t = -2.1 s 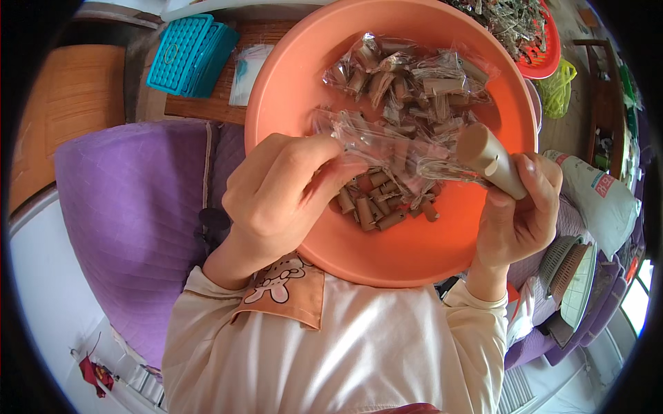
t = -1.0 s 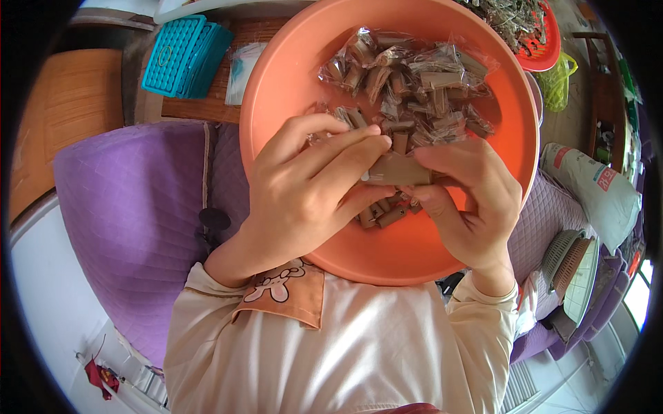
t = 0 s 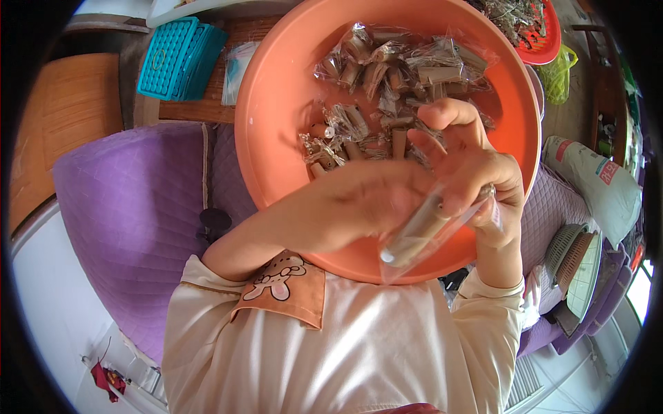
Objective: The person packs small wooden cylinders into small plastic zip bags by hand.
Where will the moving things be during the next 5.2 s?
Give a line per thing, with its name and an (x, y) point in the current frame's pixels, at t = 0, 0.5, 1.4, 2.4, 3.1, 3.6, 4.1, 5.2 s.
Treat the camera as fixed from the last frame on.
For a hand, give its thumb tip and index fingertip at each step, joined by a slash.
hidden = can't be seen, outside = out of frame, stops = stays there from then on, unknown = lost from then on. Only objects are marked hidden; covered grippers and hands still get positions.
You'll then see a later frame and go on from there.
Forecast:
small wooden cylinder: (416, 230) (426, 153) (426, 162) (414, 163) (428, 182) (451, 173) hidden hidden
clear plastic zip bag: (430, 228) (424, 135) (422, 139) (412, 160) (423, 174) (449, 172) hidden hidden
left hand: (410, 204)/(443, 198) (417, 192)/(389, 155) (406, 184)/(360, 89) (226, 47)/(234, 35) (404, 152)/(368, 146) (304, 113)/(308, 117) (85, 68)/(80, 63) (277, 241)/(263, 229)
right hand: (484, 214)/(444, 199) (446, 189)/(397, 116) (442, 176)/(403, 128) (426, 161)/(406, 139) (468, 129)/(420, 134) (507, 123)/(491, 158) (488, 361)/(501, 350) outside

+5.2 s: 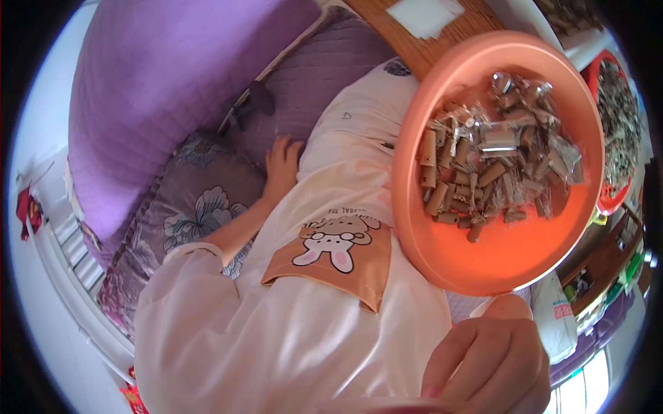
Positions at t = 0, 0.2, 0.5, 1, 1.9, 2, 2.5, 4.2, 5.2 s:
left hand: (299, 159)/(298, 138) (299, 173)/(281, 155) (276, 213)/(258, 207) (276, 150)/(245, 154) (254, 124)/(243, 131) (254, 130)/(246, 135) (312, 126)/(314, 122) unknown
right hand: outside outside outside (508, 325)/(490, 326) (500, 239)/(501, 245) (505, 230)/(506, 236) (535, 215)/(535, 218) (540, 178)/(546, 168) (543, 185)/(550, 176)

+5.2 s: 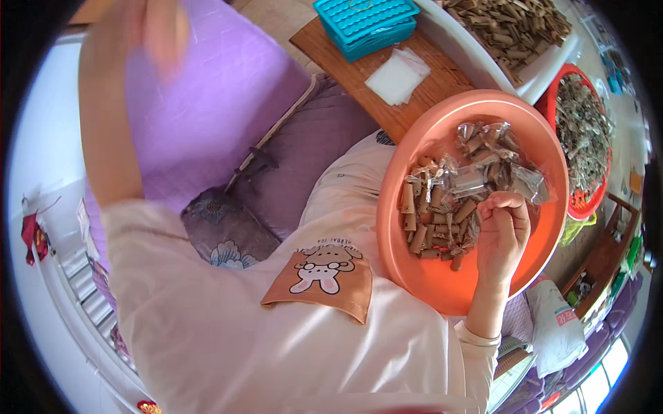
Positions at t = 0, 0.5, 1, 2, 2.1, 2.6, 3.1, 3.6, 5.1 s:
small wooden cylinder: hidden hidden hidden (496, 245) (504, 245) (496, 240) (496, 229) (547, 283) (477, 234)
small clear packet of metal parts: hidden hidden hidden (500, 271) (510, 257) (489, 275) (484, 251) (526, 285) hidden
clear plastic zip bag: hidden hidden hidden (407, 67) (410, 41) (479, 265) (489, 245) (498, 224) (483, 220)
left hand: (236, 75)/(233, 87) (395, 78)/(396, 72) (392, 84)/(394, 76) (393, 61)/(390, 56) (397, 58)/(397, 52) (473, 259)/(466, 262) (469, 232)/(470, 227) (472, 222)/(480, 198) (475, 227)/(488, 197)
right hand: (497, 211)/(499, 203) (513, 232)/(510, 225) (441, 195)/(445, 189) (499, 256)/(504, 237) (503, 257)/(511, 239) (501, 274)/(509, 241) (490, 265)/(500, 235) (543, 294)/(559, 285) (466, 254)/(489, 218)

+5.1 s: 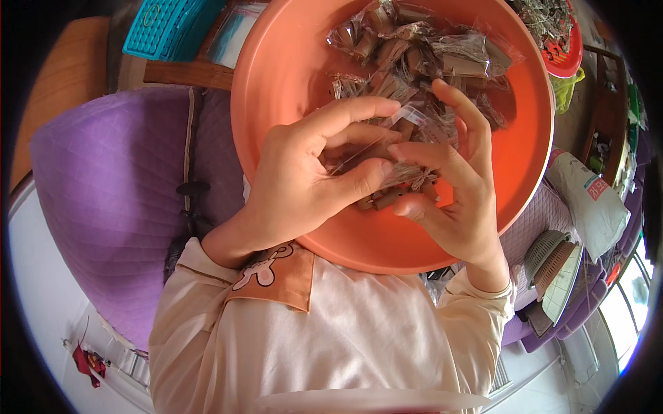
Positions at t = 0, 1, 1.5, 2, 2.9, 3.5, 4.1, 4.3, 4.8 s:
small wooden cylinder: (399, 171) (396, 192) (403, 192) (411, 192) (520, 146) hidden hidden hidden hidden
clear plastic zip bag: (399, 145) (396, 186) (402, 189) (409, 192) (520, 141) hidden hidden hidden hidden
small wooden cylinder: hidden hidden hidden hidden hidden hidden (420, 124) (421, 123) (466, 143)
small clear packet of metal parts: hidden hidden hidden hidden hidden hidden (410, 185) (427, 163) (351, 144)
left hand: (388, 163)/(390, 107) (385, 137)/(399, 131) (359, 187)/(379, 179) (191, 91)/(181, 79) (311, 116)/(328, 120) (235, 31)/(237, 37) (383, 208)/(372, 98) (398, 195)/(386, 145) (384, 164)/(352, 132)
right hand: (390, 211)/(413, 135) (404, 165)/(399, 141) (387, 212)/(385, 194) (432, 204)/(425, 185) (569, 160)/(552, 148) (424, 145)/(417, 133) (400, 141)/(404, 104) (404, 139)/(406, 95) (446, 159)/(450, 116)

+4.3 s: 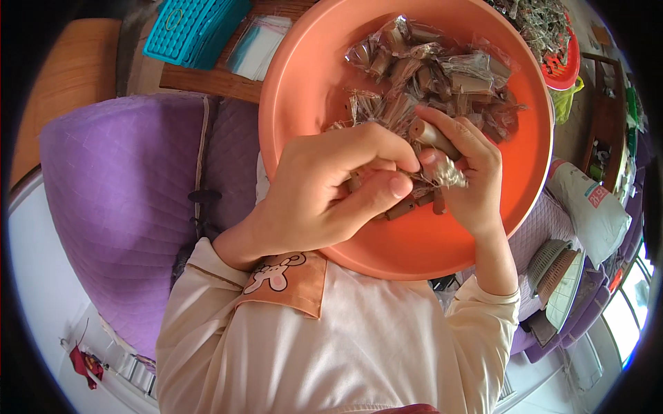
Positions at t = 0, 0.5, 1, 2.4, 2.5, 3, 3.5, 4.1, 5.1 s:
small wooden cylinder: (433, 138) (473, 155) (444, 158) (487, 131) (488, 124) (499, 125) (489, 141) (438, 142) (444, 163)
small clear packet of metal parts: (440, 174) (374, 156) (420, 190) (456, 144) (456, 139) (464, 135) (463, 150) hidden hidden
clear plastic zip bag: hidden hidden hidden (269, 38) (268, 35) (335, 51) (426, 146) (422, 146) (437, 173)
left hand: (421, 200)/(406, 157) (403, 174)/(375, 145) (406, 190)/(378, 164) (266, 46)/(251, 42) (261, 44)/(254, 41) (308, 90)/(300, 58) (409, 167)/(406, 127) (431, 171)/(428, 133) (452, 181)/(449, 134)
right hand: (418, 152)/(420, 113) (457, 170)/(459, 131) (434, 174)/(435, 144) (492, 138)/(484, 111) (496, 129)/(489, 105) (498, 145)/(503, 111) (489, 165)/(524, 133) (462, 164)/(481, 133) (437, 199)/(453, 141)

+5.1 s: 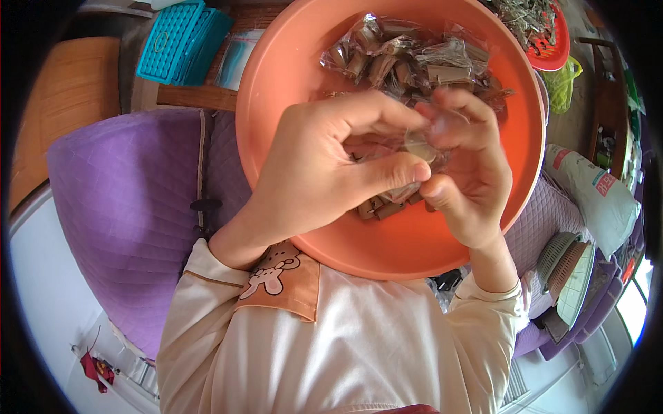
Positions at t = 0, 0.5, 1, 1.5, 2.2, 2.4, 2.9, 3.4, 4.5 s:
small wooden cylinder: (414, 155) (404, 163) (389, 178) (394, 177) (403, 175) (405, 198) (423, 219) (479, 70) (479, 70)
clear plastic zip bag: (406, 166) (407, 148) (389, 175) (393, 198) (401, 170) (401, 190) (420, 216) (476, 65) (476, 65)
left hand: (420, 173)/(416, 124) (418, 157)/(389, 85) (362, 103)/(379, 90) (387, 149)/(407, 139) (378, 137)/(377, 135) (394, 161)/(380, 160) (347, 170)/(366, 160) (213, 60)/(216, 60) (244, 61)/(226, 52)
right hand: (406, 192)/(419, 131) (442, 141)/(408, 129) (410, 161)/(400, 139) (408, 169)/(403, 149) (436, 175)/(422, 154) (428, 178)/(410, 162) (483, 195)/(464, 212) (419, 145)/(408, 131) (395, 188)/(393, 168)

